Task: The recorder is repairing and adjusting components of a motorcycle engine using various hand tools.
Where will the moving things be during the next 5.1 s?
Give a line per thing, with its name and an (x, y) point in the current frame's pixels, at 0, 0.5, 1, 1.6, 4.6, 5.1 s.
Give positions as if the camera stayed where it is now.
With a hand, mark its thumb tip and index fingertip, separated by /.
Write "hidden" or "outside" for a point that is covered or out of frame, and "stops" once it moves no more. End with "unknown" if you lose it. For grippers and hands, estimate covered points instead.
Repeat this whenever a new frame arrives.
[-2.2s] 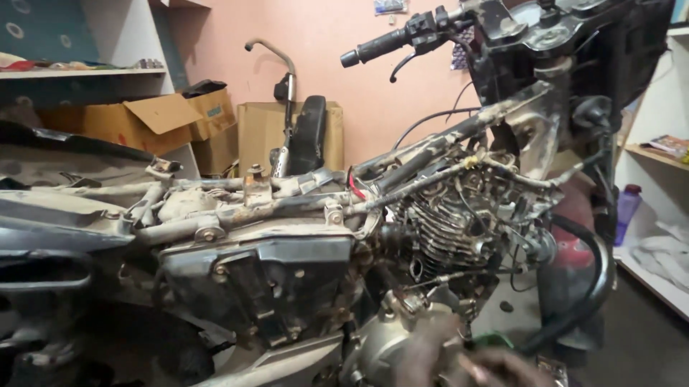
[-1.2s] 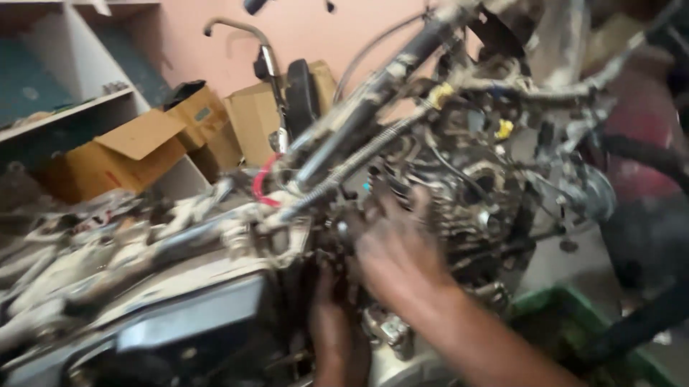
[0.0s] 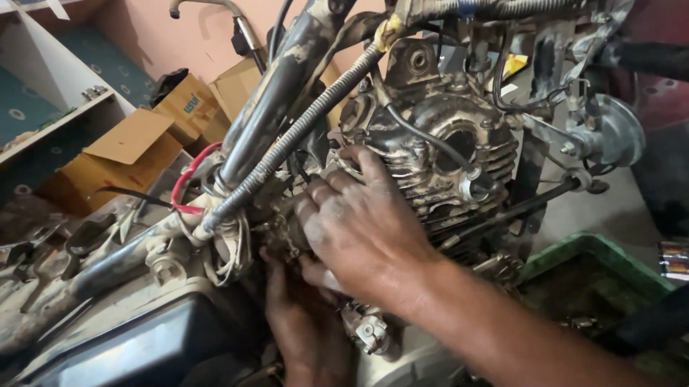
left hand: (268, 260)/(292, 241) (278, 267)/(298, 238) (275, 260)/(306, 232) (273, 254)/(290, 217) unknown
right hand: (309, 268)/(314, 202) (342, 222)/(330, 199) (355, 235)/(316, 177) (338, 219)/(340, 194) (304, 242)/(282, 172) (307, 242)/(305, 178)

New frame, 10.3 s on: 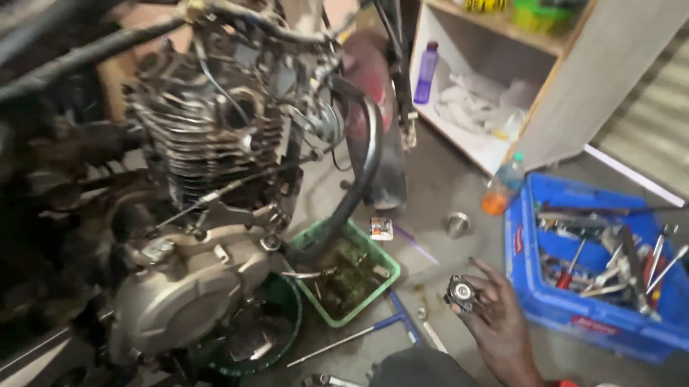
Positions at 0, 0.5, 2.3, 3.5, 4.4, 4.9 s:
small metal cam chain tensioner: (461, 292) (371, 382) outside outside outside outside
right hand: (456, 311)/(477, 267) (419, 358)/(401, 318) unknown

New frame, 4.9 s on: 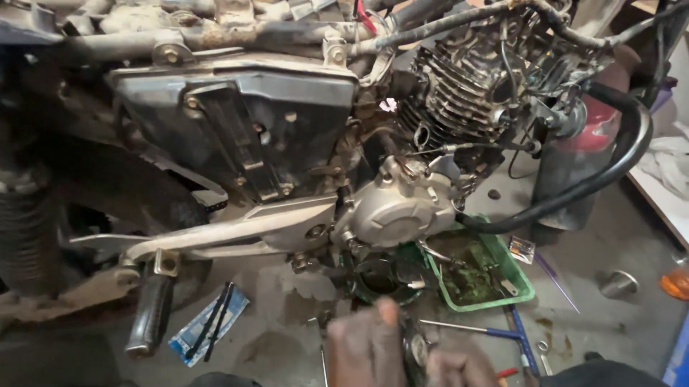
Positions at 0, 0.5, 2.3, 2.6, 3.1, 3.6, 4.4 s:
small metal cam chain tensioner: (415, 348) hidden hidden (401, 327) (396, 305) (427, 341) hidden
small grey rag: (452, 353) (413, 359) (434, 352) (463, 359) (452, 363) (467, 380) (415, 363)
left hand: (387, 300)/(388, 332) (397, 304)/(404, 335) (411, 327)/(409, 310) (385, 289)/(396, 298) (377, 264)/(413, 285) (424, 302)/(428, 323) (409, 323)/(413, 333)
right hand: (441, 362)/(441, 354) outside/(422, 375) outside/(402, 360) (470, 376)/(456, 333) (438, 368)/(437, 344) (451, 386)/(446, 361) (416, 384)/(417, 358)

